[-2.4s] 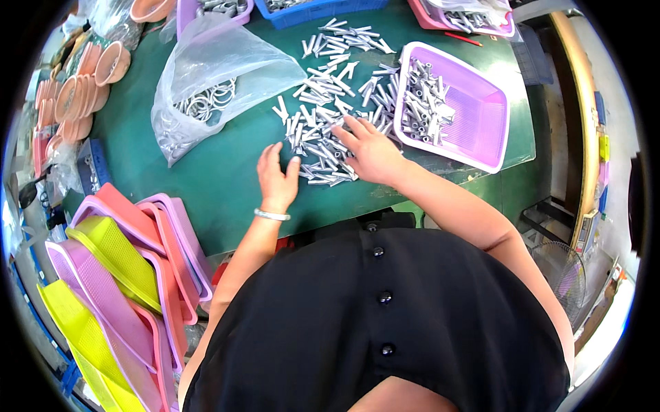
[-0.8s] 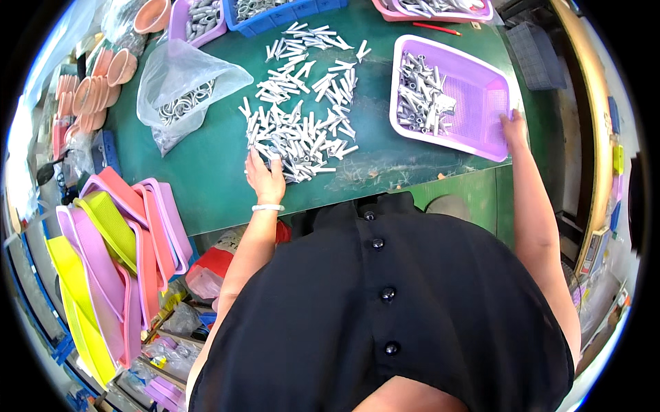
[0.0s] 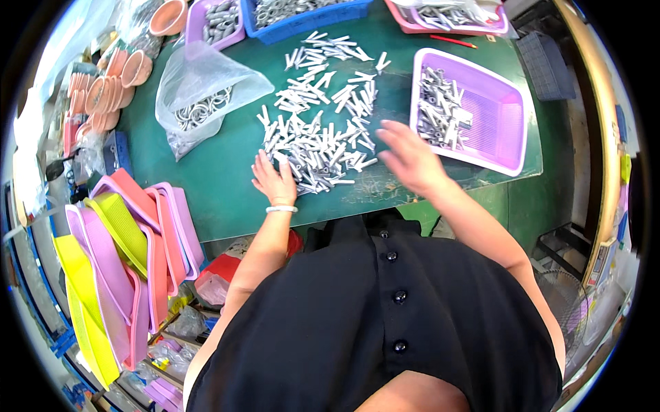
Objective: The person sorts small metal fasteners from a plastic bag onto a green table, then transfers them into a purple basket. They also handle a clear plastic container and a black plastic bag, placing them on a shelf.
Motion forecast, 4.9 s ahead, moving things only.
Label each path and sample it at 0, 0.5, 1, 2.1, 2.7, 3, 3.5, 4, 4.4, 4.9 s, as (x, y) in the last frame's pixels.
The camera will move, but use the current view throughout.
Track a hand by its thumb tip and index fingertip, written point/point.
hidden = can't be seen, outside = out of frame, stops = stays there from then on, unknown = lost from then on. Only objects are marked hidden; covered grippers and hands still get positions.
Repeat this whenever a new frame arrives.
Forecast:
clear plastic bag of metal rings: (204, 95) (204, 95) (204, 95) (204, 95) (204, 95) (207, 90) (188, 93) (155, 104) (134, 113) (114, 130)
bunch of small silver metal tubes: (315, 149) (316, 144) (314, 143) (443, 86) (315, 92) stops
left hand: (285, 160)/(259, 152) (308, 155)/(280, 141) (300, 145)/(289, 133) (443, 90)/(437, 73) (287, 76)/(284, 78) (211, 78)/(214, 56) (180, 114)/(156, 72) (114, 112)/(116, 117) (93, 128)/(89, 128) (90, 120)/(92, 116)
right hand: (392, 151)/(391, 126) (327, 146)/(338, 118) (311, 127)/(316, 107) (460, 87)/(444, 70) (484, 91)/(485, 77) (422, 96)/(421, 81) (369, 116)/(367, 103) (369, 115)/(367, 104) (401, 122)/(398, 111) (402, 123)/(400, 112)

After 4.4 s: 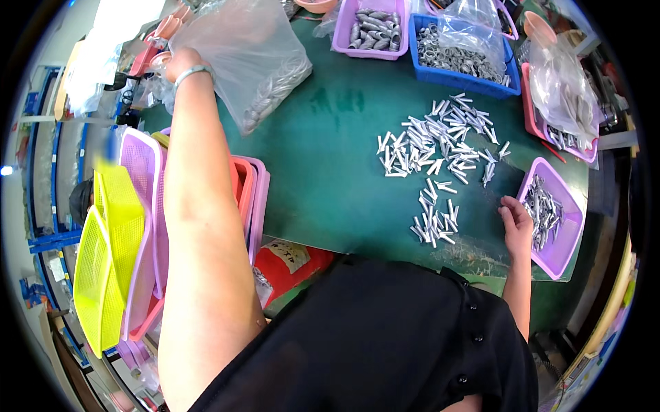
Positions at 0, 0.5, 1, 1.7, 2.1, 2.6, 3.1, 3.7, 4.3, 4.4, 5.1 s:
clear plastic bag of metal rings: (251, 64) (225, 69) (278, 80) (278, 92) (265, 87) (284, 74) stops
bunch of small silver metal tubes: (438, 142) (438, 142) (438, 142) (438, 142) (438, 142) (449, 143) (437, 178) (433, 176) (430, 156) (428, 149) (425, 141)
left hand: (196, 54)/(190, 51) (202, 43)/(205, 41) (326, 58)/(321, 57) (311, 85)/(308, 82) (301, 74)/(281, 78) (437, 132)/(425, 105) (436, 166)/(439, 147) (420, 166)/(414, 145) (419, 149)/(414, 137) (418, 147)/(413, 139) (419, 134)/(418, 137)
right hand: (505, 211)/(506, 201) (504, 211)/(504, 200) (497, 214)/(497, 204) (498, 228)/(498, 219) (492, 213)/(494, 199) (481, 136)/(495, 124) (448, 184)/(454, 159) (451, 179)/(462, 161) (445, 149)/(451, 138) (441, 147)/(445, 137) (431, 142)/(433, 134)

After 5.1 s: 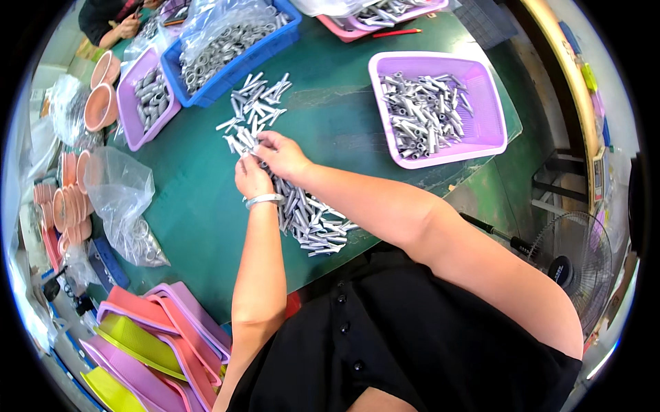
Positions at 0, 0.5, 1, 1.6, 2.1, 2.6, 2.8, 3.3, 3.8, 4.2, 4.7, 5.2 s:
bunch of small silver metal tubes: (255, 152) (277, 147) (290, 192) (252, 111) (265, 145) (266, 139) (263, 140) (302, 108) (311, 208) (299, 194) (299, 206) (311, 207)
left hand: (243, 154)/(249, 153) (265, 142)/(272, 135) (418, 109)/(405, 89) (275, 137)/(231, 108) (264, 155)/(254, 137) (257, 155)/(249, 137) (247, 152)/(243, 144) (317, 103)/(312, 99) (337, 102)/(332, 94) (290, 129)/(274, 111) (285, 144)/(281, 125) (387, 105)/(370, 67)
right hand: (256, 151)/(257, 138) (274, 132)/(267, 127) (452, 92)/(460, 75) (282, 124)/(240, 91) (281, 159)/(268, 133) (280, 154)/(274, 136) (283, 146)/(277, 135) (380, 99)/(379, 85) (430, 103)/(433, 82) (303, 201)/(290, 148) (288, 219)/(272, 191) (279, 191)/(265, 181)

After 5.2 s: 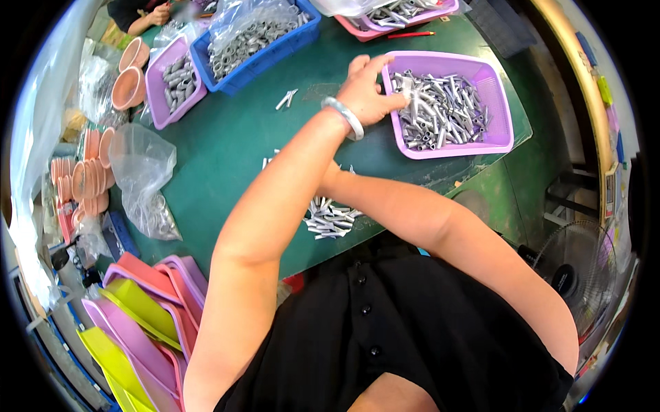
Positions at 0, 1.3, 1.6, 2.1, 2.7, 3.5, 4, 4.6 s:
bunch of small silver metal tubes: (322, 191) (319, 194) (317, 195) (311, 183) (297, 164) (296, 168) (294, 148) (362, 97)
left hand: (396, 98)/(382, 63) (317, 206)/(289, 169) (326, 221)/(296, 175) (325, 220)/(302, 184) (298, 176)/(282, 164) (270, 172)/(265, 168) (281, 150)/(289, 141) (350, 111)/(351, 103)
right hand: (293, 175)/(281, 164) (451, 125)/(450, 87) (369, 233)/(339, 196) (344, 211)/(312, 178) (309, 173)/(311, 143) (307, 149)/(309, 130) (296, 144)/(297, 133) (366, 119)/(363, 98)

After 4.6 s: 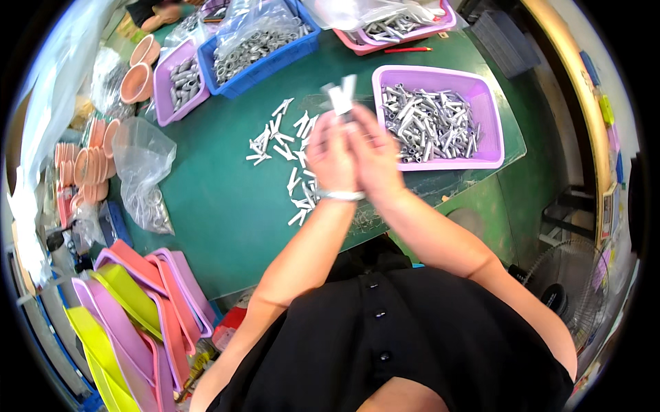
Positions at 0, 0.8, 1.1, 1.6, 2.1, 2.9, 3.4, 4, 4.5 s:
bunch of small silver metal tubes: (343, 108) (292, 145) (289, 143) (286, 148) (278, 129) (312, 190) (304, 193) (305, 188) (312, 178)
left hand: (335, 122)/(336, 114) (297, 134)/(272, 119) (290, 150)/(285, 133) (285, 160)/(283, 145) (284, 129)/(284, 117) (276, 172)/(255, 157) (317, 217)/(296, 182) (311, 207)/(304, 183) (305, 189)/(304, 182)
right hand: (350, 129)/(348, 110) (326, 134)/(290, 111) (321, 152)/(286, 121) (311, 150)/(308, 141) (331, 126)/(335, 120) (345, 220)/(342, 178) (314, 211)/(307, 187) (314, 207)/(310, 190) (387, 137)/(395, 136)

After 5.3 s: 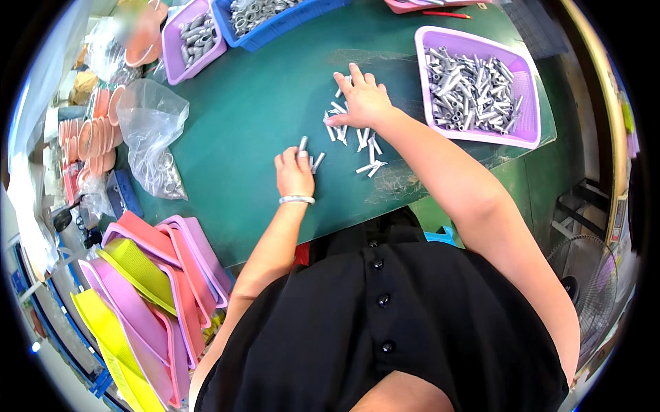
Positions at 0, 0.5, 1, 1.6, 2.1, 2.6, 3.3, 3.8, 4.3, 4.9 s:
bunch of small silver metal tubes: (335, 129) (325, 143) (311, 152) (426, 74) (353, 144) (352, 146) (354, 143) (460, 96) stops
left hand: (305, 154)/(294, 148) (325, 159)/(306, 139) (314, 156)/(308, 141) (428, 74)/(410, 54) (334, 143)/(360, 124) (334, 149)/(341, 136) (352, 162)/(349, 153) (459, 106)/(444, 81) (371, 174)/(355, 160) (430, 140)/(419, 126)
right hand: (333, 123)/(340, 79) (330, 142)/(332, 129) (383, 85)/(393, 71) (385, 177)/(399, 149) (357, 173)/(366, 138) (367, 167)/(365, 141) (366, 154)/(368, 132) (508, 98)/(509, 66) (415, 52)/(404, 40) outside

